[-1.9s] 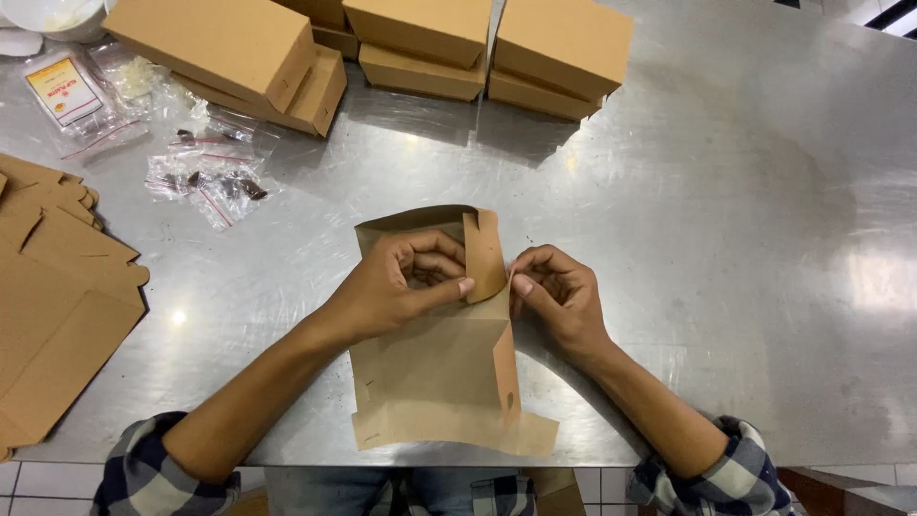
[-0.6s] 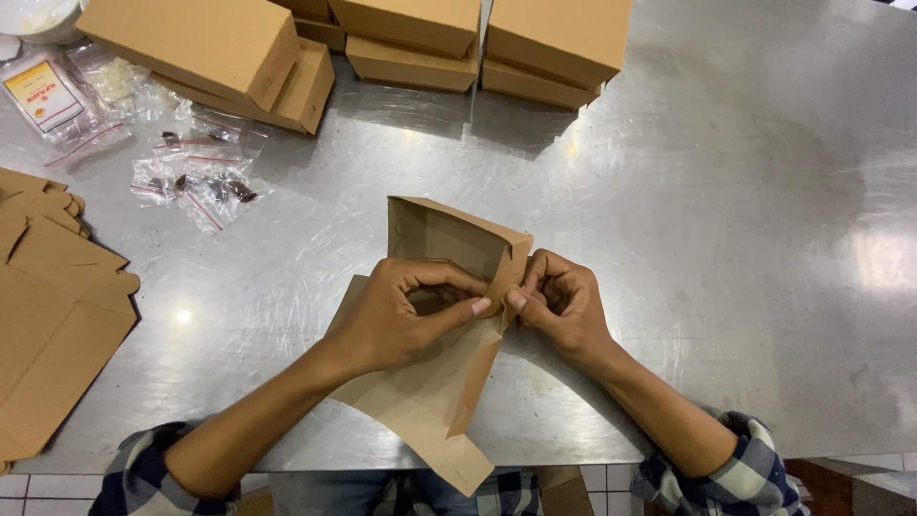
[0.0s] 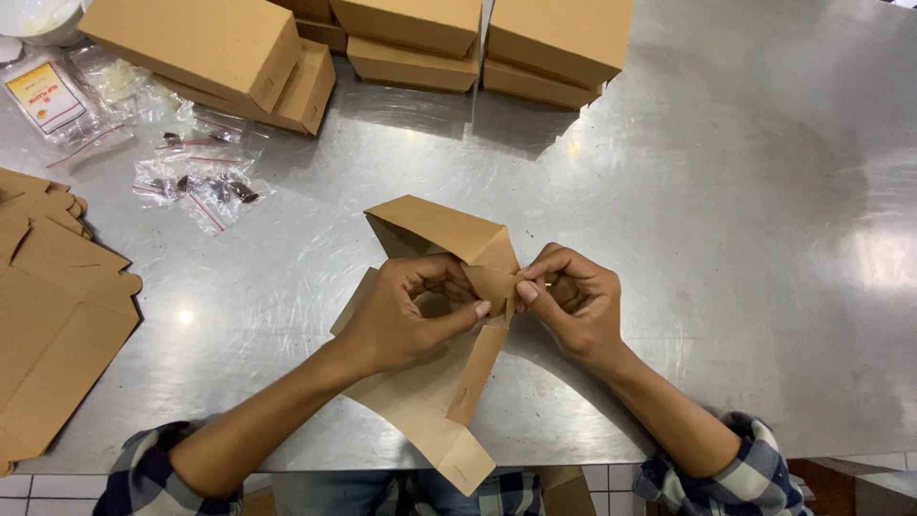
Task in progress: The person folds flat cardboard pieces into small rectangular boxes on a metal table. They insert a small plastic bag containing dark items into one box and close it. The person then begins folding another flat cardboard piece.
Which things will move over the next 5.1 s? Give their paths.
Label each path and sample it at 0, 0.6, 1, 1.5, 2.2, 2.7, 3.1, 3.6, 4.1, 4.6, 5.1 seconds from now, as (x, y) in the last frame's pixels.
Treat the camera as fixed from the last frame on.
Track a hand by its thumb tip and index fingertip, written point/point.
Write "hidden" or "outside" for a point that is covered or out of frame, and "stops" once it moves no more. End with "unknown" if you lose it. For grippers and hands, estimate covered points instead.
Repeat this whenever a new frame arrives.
brown cardboard clamshell box: (437, 337) (433, 314) (438, 279) (425, 268) (466, 265) (470, 257) (474, 239) (524, 206) (540, 214) (514, 210) (517, 194)
left hand: (493, 307)/(484, 300) (501, 303)/(505, 289) (487, 300)/(489, 275) (479, 293)/(482, 278) (491, 354)/(500, 344) (438, 320)/(445, 322) (386, 293)/(398, 298) (447, 253)/(470, 247) (676, 211)/(647, 160) (582, 238)/(553, 235) (567, 220)/(557, 221)
right hand: (518, 284)/(522, 278) (517, 293)/(517, 283) (530, 306)/(555, 264) (509, 290)/(503, 249) (568, 239)/(540, 223) (572, 289)/(544, 229) (580, 237)/(560, 215) (605, 225)/(597, 195) (618, 213)/(625, 174) (626, 215)/(610, 207) (617, 235)/(609, 223)

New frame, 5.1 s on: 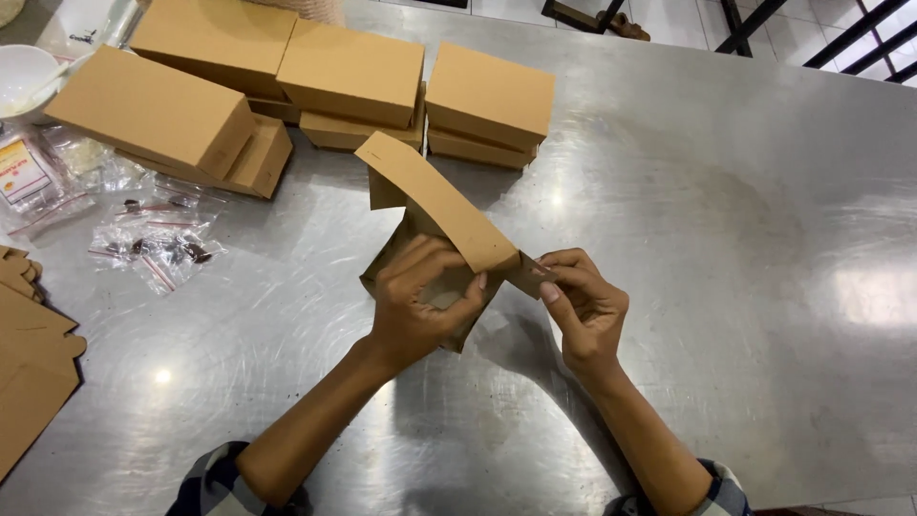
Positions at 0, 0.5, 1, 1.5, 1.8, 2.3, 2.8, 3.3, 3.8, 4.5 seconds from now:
left hand: (488, 270)/(477, 271) (509, 290)/(503, 287) (514, 291)/(512, 291) (505, 284)/(506, 275) (520, 291)/(512, 281) (519, 294)/(504, 279) (500, 286)/(479, 276) (494, 282)/(478, 259) (372, 247)/(336, 183) (355, 240)/(369, 230)
right hand: (543, 281)/(536, 271) (528, 291)/(522, 284) (532, 281)/(527, 276) (520, 290)/(520, 277) (514, 293)/(523, 286) (508, 295)/(513, 286) (490, 303)/(521, 283) (508, 282)/(537, 257) (523, 260)/(548, 232) (401, 256)/(389, 268)

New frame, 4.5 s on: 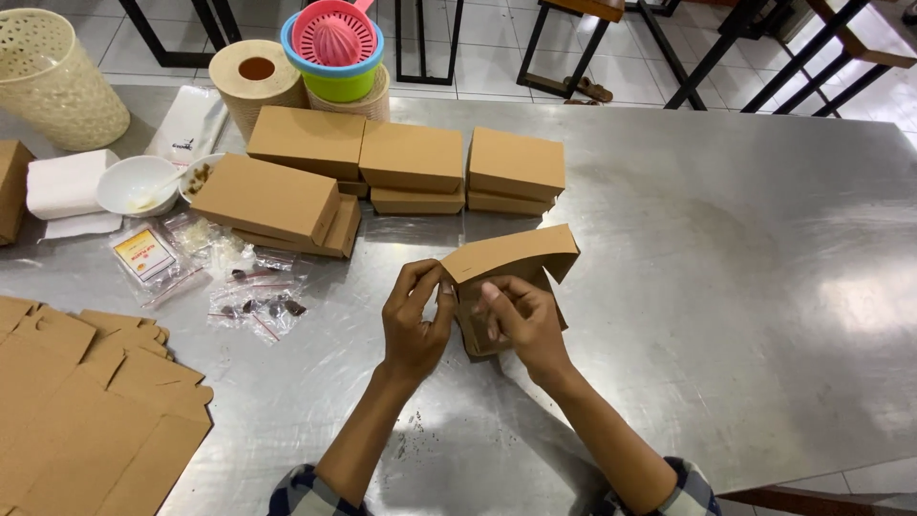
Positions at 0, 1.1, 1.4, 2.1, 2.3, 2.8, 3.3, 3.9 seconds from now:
brown cardboard clamshell box: (509, 280) (526, 280) (526, 280) (528, 283) (528, 283) (530, 285) (464, 291) (445, 292)
left hand: (444, 279)/(455, 270) (477, 294)/(477, 291) (478, 294)/(479, 289) (478, 291)/(478, 287) (479, 292)/(480, 288) (487, 299)/(482, 288) (410, 257)/(416, 250) (386, 259)/(386, 263)
right hand: (484, 286)/(471, 298) (498, 293)/(501, 290) (495, 291)/(498, 288) (492, 295)/(498, 294) (489, 297)/(495, 293) (495, 295)/(491, 291) (483, 314)/(474, 290) (484, 304)/(500, 253)

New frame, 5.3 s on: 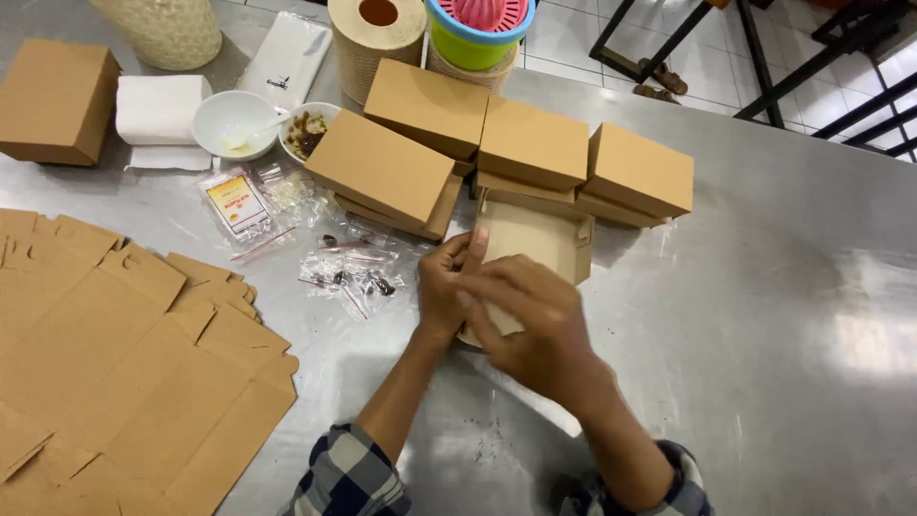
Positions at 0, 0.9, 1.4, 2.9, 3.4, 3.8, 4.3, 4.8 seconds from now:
small plastic bag of dark items: hidden (430, 320) (493, 335) (482, 302) stops
small plastic bag of pale contents: hidden hidden hidden hidden hidden hidden (344, 265) (525, 298)
left hand: (483, 235)/(491, 242) (480, 234)/(477, 267) (454, 241)/(472, 262) (463, 234)/(480, 236) (470, 231)/(478, 235) (472, 234)/(484, 240) (473, 224)/(485, 223) (465, 240)/(480, 245)
right hand: (462, 295)/(449, 283) (457, 303)/(449, 303) (514, 310)/(506, 312) (483, 311)/(482, 289) (296, 273)/(300, 235) (311, 261)/(318, 218) (368, 283)/(350, 262) (533, 298)/(537, 282)

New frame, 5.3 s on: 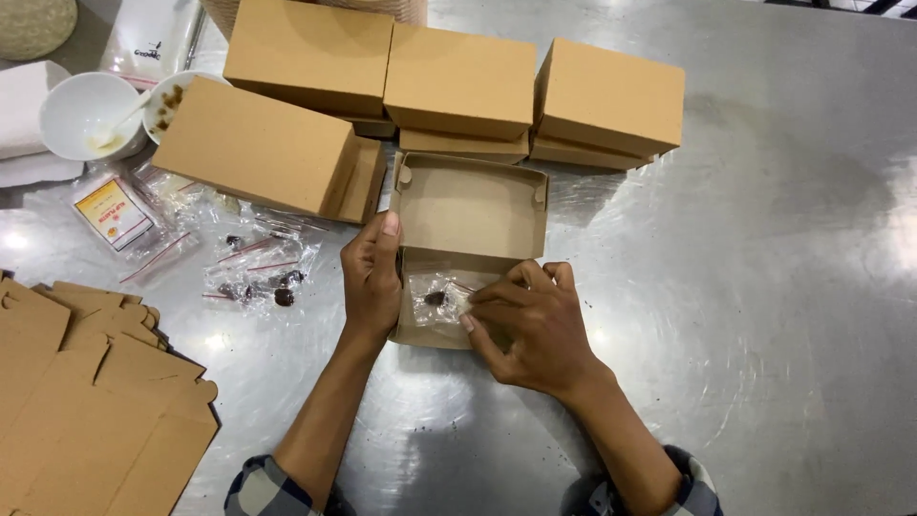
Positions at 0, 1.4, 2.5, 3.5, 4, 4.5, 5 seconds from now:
brown cardboard clamshell box: (466, 249) (554, 211) (491, 234) (478, 231) (498, 243) (488, 237) (495, 213)
small plastic bag of dark items: (436, 298) (489, 230) hidden hidden hidden hidden hidden
small plastic bag of pale contents: (464, 305) (511, 263) hidden hidden hidden hidden hidden
left hand: (389, 226)/(415, 241) (515, 349)/(437, 197) (514, 320)/(453, 211) (501, 305)/(446, 208) (503, 330)/(438, 215) (519, 323)/(492, 226) (512, 300)/(480, 228)
right hand: (466, 321)/(467, 318) (641, 229)/(646, 194) (524, 311)/(537, 245) (511, 313)/(509, 252) (526, 323)/(545, 230) (494, 291)/(509, 227) (516, 265)/(524, 244)

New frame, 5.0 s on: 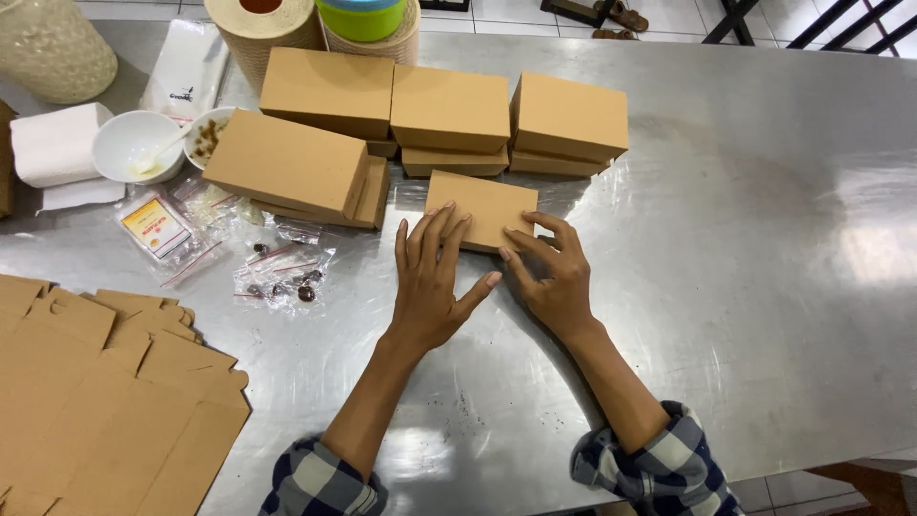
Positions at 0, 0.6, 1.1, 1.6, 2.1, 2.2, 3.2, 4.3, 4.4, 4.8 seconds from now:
flat die-cut cardboard piece: (115, 409) (115, 409) (115, 409) (111, 414) (147, 363) (248, 380) (411, 363) (401, 372) stops
left hand: (502, 275)/(471, 219) (433, 275)/(415, 247) (224, 490)/(149, 451) (188, 472)/(165, 459) outside outside (499, 358)/(497, 317) (510, 323)/(491, 320) (507, 323)/(488, 321) (511, 396)/(505, 313)
right hand: (503, 250)/(508, 231) (498, 240)/(494, 222) (432, 314)/(415, 305) (330, 434)/(299, 442) (409, 399)/(383, 400) (428, 368)/(410, 334) (520, 298)/(541, 307) (499, 300)/(497, 295) (503, 295)/(494, 286) (507, 291)/(486, 274)

